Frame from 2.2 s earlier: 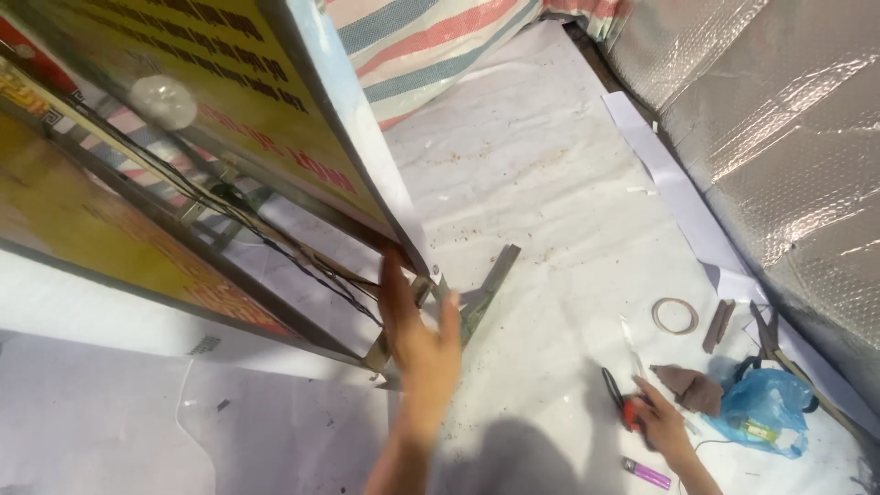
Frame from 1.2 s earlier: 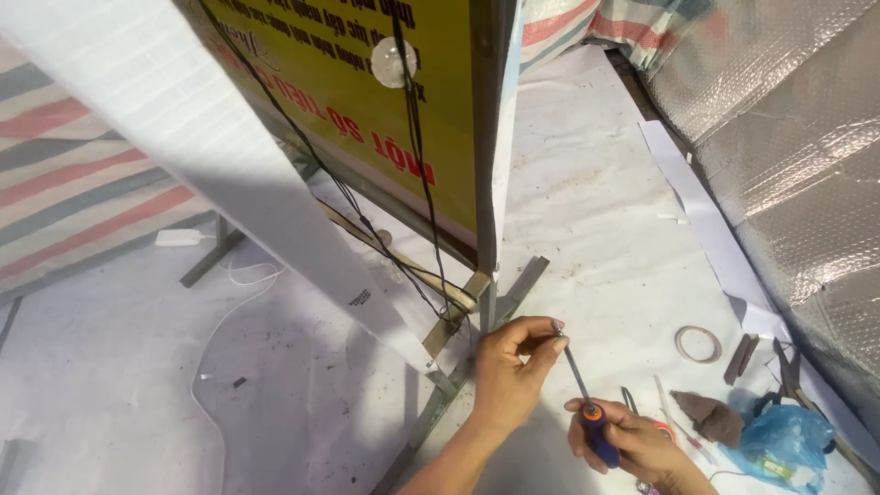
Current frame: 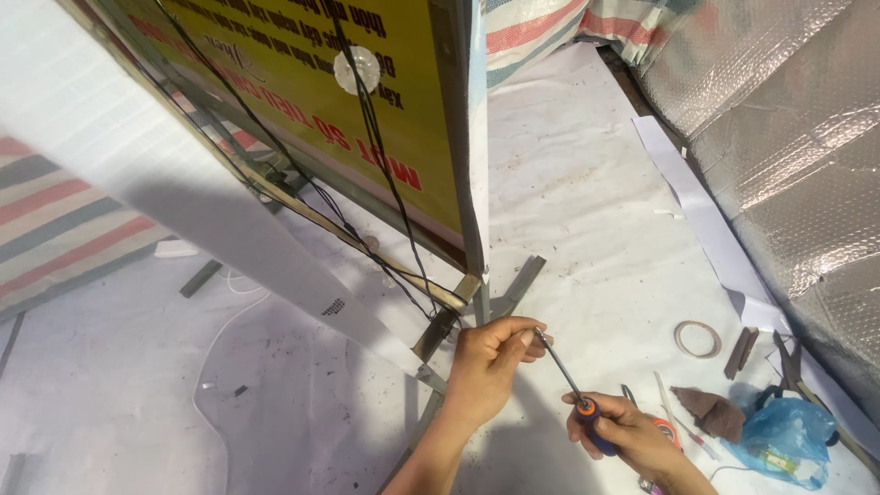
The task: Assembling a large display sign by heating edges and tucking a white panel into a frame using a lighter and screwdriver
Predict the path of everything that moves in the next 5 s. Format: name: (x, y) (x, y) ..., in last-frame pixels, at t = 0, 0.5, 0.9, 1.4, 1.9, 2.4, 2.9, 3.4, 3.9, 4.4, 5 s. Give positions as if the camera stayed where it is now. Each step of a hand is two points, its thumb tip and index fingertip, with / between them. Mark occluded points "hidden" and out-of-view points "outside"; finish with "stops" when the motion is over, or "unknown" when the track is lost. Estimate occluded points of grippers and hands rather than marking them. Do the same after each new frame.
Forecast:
blue and orange screwdriver: (582, 401) (581, 402) (585, 407) (580, 372) (568, 345) (572, 348) (576, 349) (599, 325) (598, 330) (599, 328) (592, 332)
small metal screw: (538, 333) (536, 334) (541, 331) (515, 293) (483, 273) stops
left hand: (526, 332)/(543, 329) (528, 335)/(540, 333) (533, 332)/(540, 325) (506, 320)/(503, 292) (520, 321)/(493, 290) (487, 290)/(504, 285) (490, 292)/(499, 292) (494, 293)/(490, 296) (491, 292)/(499, 291) (489, 280)/(501, 270) (509, 280)/(515, 279)
right hand: (595, 420)/(562, 400) (595, 422)/(562, 401) (605, 423)/(562, 413) (589, 401)/(580, 371) (582, 370)/(572, 353) (587, 374)/(578, 351) (589, 374)/(583, 352) (613, 332)/(616, 311) (622, 356)/(634, 342) (629, 366)/(626, 321) (621, 373)/(621, 328)

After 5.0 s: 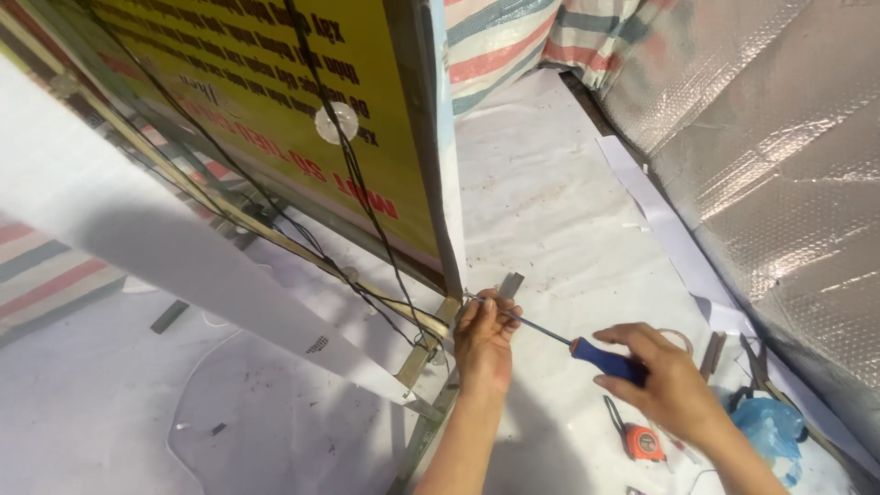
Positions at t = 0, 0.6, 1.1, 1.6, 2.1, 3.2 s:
blue and orange screwdriver: (569, 344) (564, 348) (532, 405) (508, 432) (511, 449) (529, 454)
small metal screw: (467, 294) (465, 293) (491, 325) (525, 368) (535, 378) hidden
left hand: (489, 298)/(494, 297) (484, 295)/(485, 292) (522, 350)/(525, 339) (531, 376)/(532, 377) (542, 384)/(541, 387) (519, 373)/(530, 363)
right hand: (600, 381)/(597, 338) (588, 377)/(592, 362) (569, 386)/(563, 375) (539, 372)/(527, 364) (543, 373)/(536, 382) (560, 367)/(547, 365)

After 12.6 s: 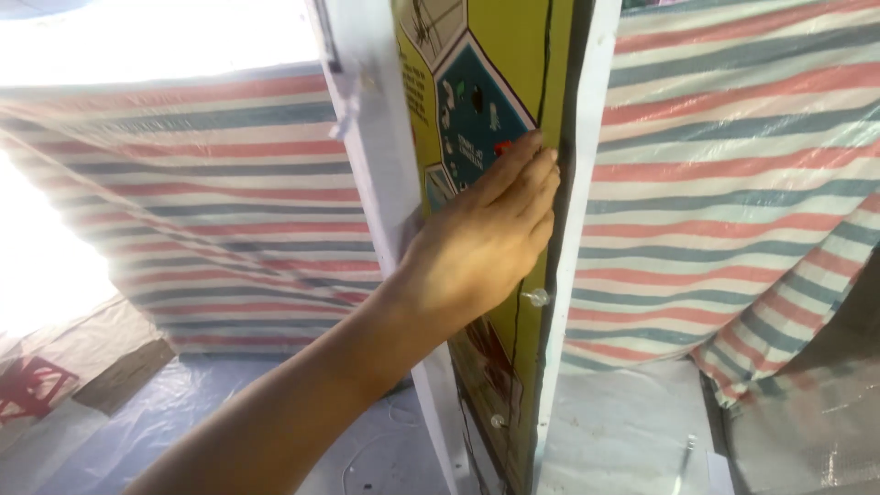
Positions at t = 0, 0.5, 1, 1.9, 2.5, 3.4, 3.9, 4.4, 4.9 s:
blue and orange screwdriver: hidden hidden outside (578, 478) (502, 465) (531, 464) (513, 483) (602, 454) outside
long white panel: (385, 193) (385, 193) (385, 193) (376, 212) (392, 223) (393, 221) (390, 229) (386, 233) (408, 264)
black wire with clear bulbs: (531, 206) (480, 164) (487, 249) (533, 270) (533, 270) (526, 273) (497, 281) (518, 292) (518, 292)
left hand: (506, 236)/(543, 197) (485, 232)/(488, 224) (480, 328)/(474, 318) (462, 404)/(444, 373) (467, 411)/(429, 375) (464, 400)/(427, 382) (501, 400)/(427, 379) (468, 391)/(424, 379) (474, 400)/(425, 374)

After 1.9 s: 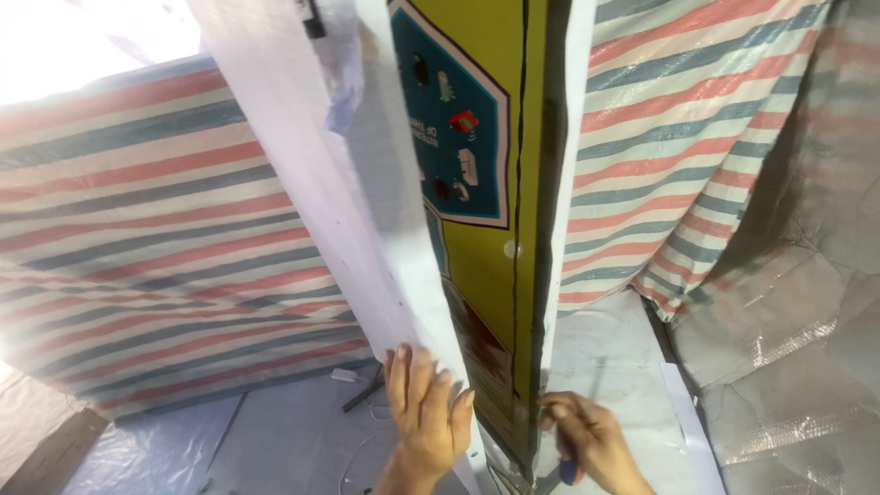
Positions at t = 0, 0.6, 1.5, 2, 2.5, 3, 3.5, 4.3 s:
blue and orange screwdriver: (582, 426) (511, 437) (536, 427) (524, 450) (598, 398) (613, 443) (633, 466) (545, 366)
long white panel: (364, 213) (369, 222) (374, 219) (370, 230) (371, 236) (398, 265) (400, 265) (354, 220)
black wire with clear bulbs: (518, 234) (518, 234) (515, 246) (492, 261) (520, 268) (520, 268) (520, 268) (501, 247)
left hand: (470, 393)/(446, 367) (470, 397)/(426, 372) (465, 387)/(428, 381) (499, 376)/(427, 378) (468, 377)/(426, 380) (474, 384)/(423, 373) (473, 385)/(423, 374) (492, 395)/(440, 386)
right hand: (557, 414)/(535, 407) (473, 428)/(475, 428) (517, 397)/(523, 358) (497, 427)/(485, 424) (569, 378)/(556, 373) (588, 420)/(577, 418) (607, 446)/(595, 448) (507, 362)/(510, 393)

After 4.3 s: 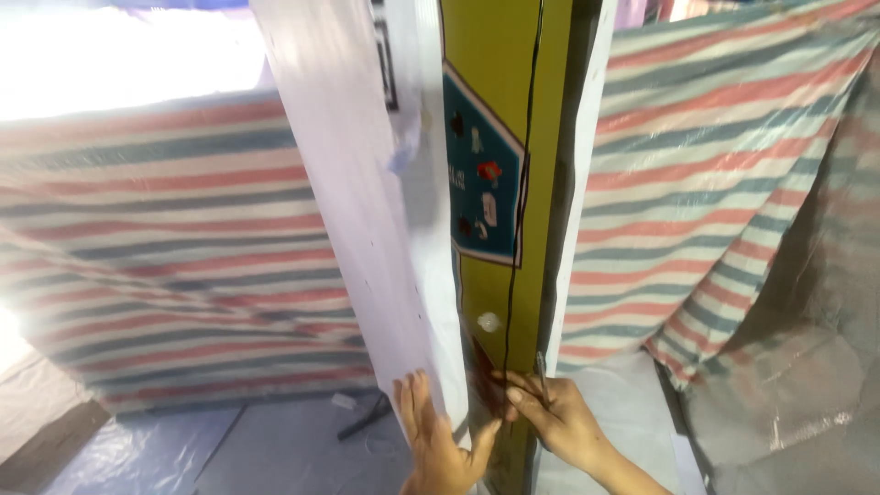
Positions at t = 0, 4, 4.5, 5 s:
blue and orange screwdriver: (546, 399) hidden outside outside
long white panel: (392, 234) (345, 94) (302, 101) (295, 115)
black wire with clear bulbs: (513, 275) (534, 140) stops
left hand: (492, 421)/(444, 404) (512, 287)/(523, 240) (538, 235)/(545, 222) (463, 177)/(392, 56)

